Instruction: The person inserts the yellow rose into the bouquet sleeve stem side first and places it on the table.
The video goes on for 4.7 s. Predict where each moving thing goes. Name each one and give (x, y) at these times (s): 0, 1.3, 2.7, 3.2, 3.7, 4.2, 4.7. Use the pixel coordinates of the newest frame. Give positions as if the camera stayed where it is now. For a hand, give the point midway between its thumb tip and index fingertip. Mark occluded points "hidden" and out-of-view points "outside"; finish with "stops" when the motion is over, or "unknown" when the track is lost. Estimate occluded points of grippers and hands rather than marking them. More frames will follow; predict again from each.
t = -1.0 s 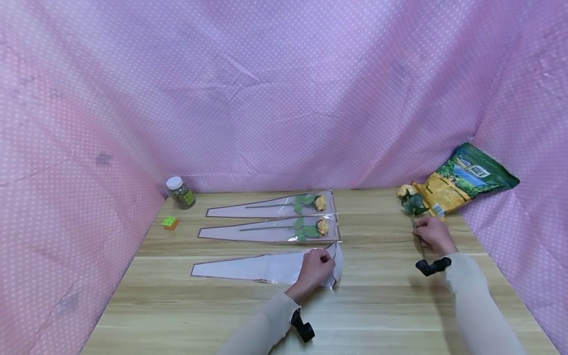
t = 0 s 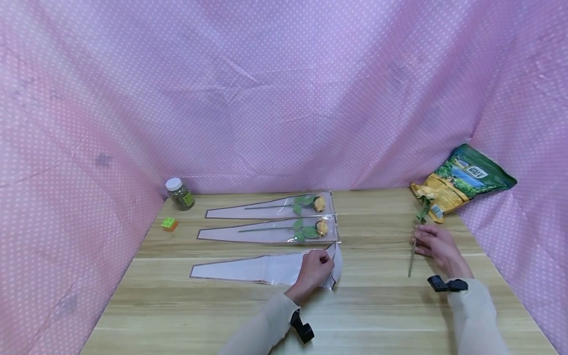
yellow rose: (421, 220) (429, 235) (411, 248) (409, 244) (393, 251) (386, 254) (379, 254)
right hand: (416, 231) (418, 240) (392, 252) (388, 250) (375, 256) (366, 258) (363, 259)

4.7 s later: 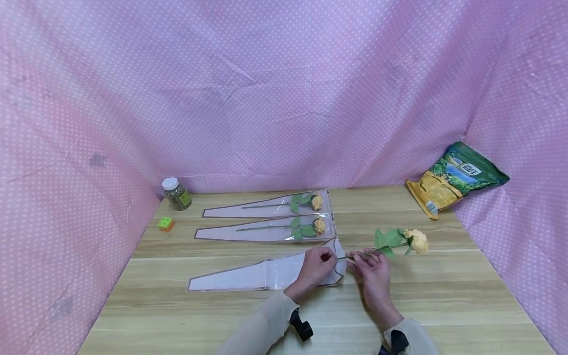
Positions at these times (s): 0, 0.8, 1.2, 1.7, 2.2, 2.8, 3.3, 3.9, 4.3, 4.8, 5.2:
yellow rose: (375, 250) (372, 253) (364, 252) (355, 253) (355, 249) (357, 248) (356, 247) (357, 246) (349, 248) (345, 248) (352, 246)
right hand: (360, 256) (364, 252) (358, 252) (348, 253) (353, 249) (361, 247) (360, 247) (368, 243) (362, 246) (357, 246) (364, 243)

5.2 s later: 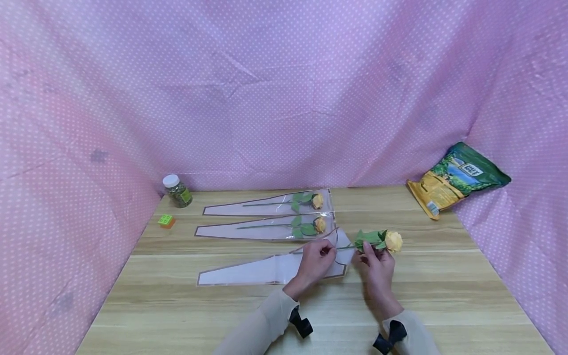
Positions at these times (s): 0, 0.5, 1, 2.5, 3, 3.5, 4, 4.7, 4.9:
yellow rose: (353, 246) (348, 247) stops
left hand: (335, 255) (336, 255) (339, 257) (341, 257) (340, 256) (338, 250) (322, 256) (318, 257) (317, 257)
right hand: (365, 242) (360, 243) (355, 244) (353, 244) (349, 246) (350, 247) (352, 247) stops

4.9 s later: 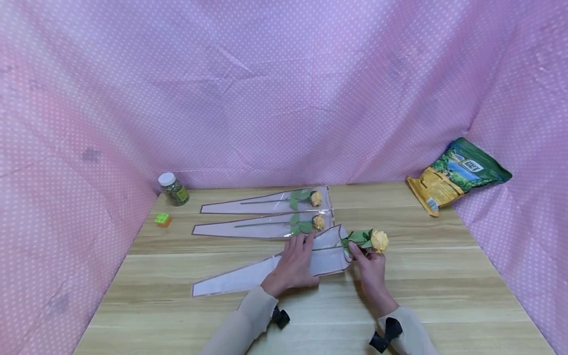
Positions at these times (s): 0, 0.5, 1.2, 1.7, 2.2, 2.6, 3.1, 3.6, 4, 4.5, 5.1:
yellow rose: (343, 246) (337, 247) (343, 245) (355, 247) (350, 247) (345, 247) (342, 245) (330, 246) (330, 247) (330, 247) (325, 248)
right hand: (352, 242) (346, 244) (359, 239) (385, 233) (378, 233) (373, 235) (372, 236) (360, 237) (368, 230) (366, 234) (363, 236)

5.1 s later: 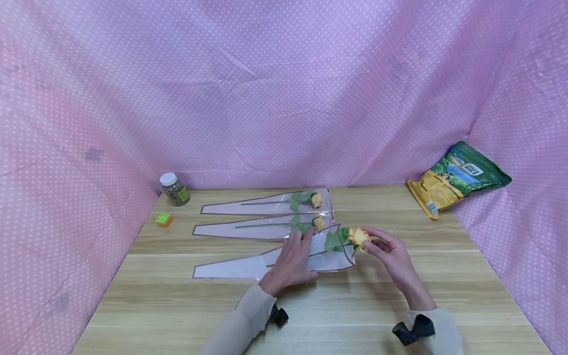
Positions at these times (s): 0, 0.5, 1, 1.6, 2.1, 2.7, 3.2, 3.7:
yellow rose: (326, 249) (320, 252) (315, 252) (310, 252) (304, 254) (293, 255) stops
left hand: (313, 252) (315, 253) (315, 253) (315, 252) (314, 251) (307, 250) (303, 255) (304, 260)
right hand: (363, 238) (358, 242) (353, 245) (350, 250) (347, 249) (337, 259) (338, 271) (341, 275)

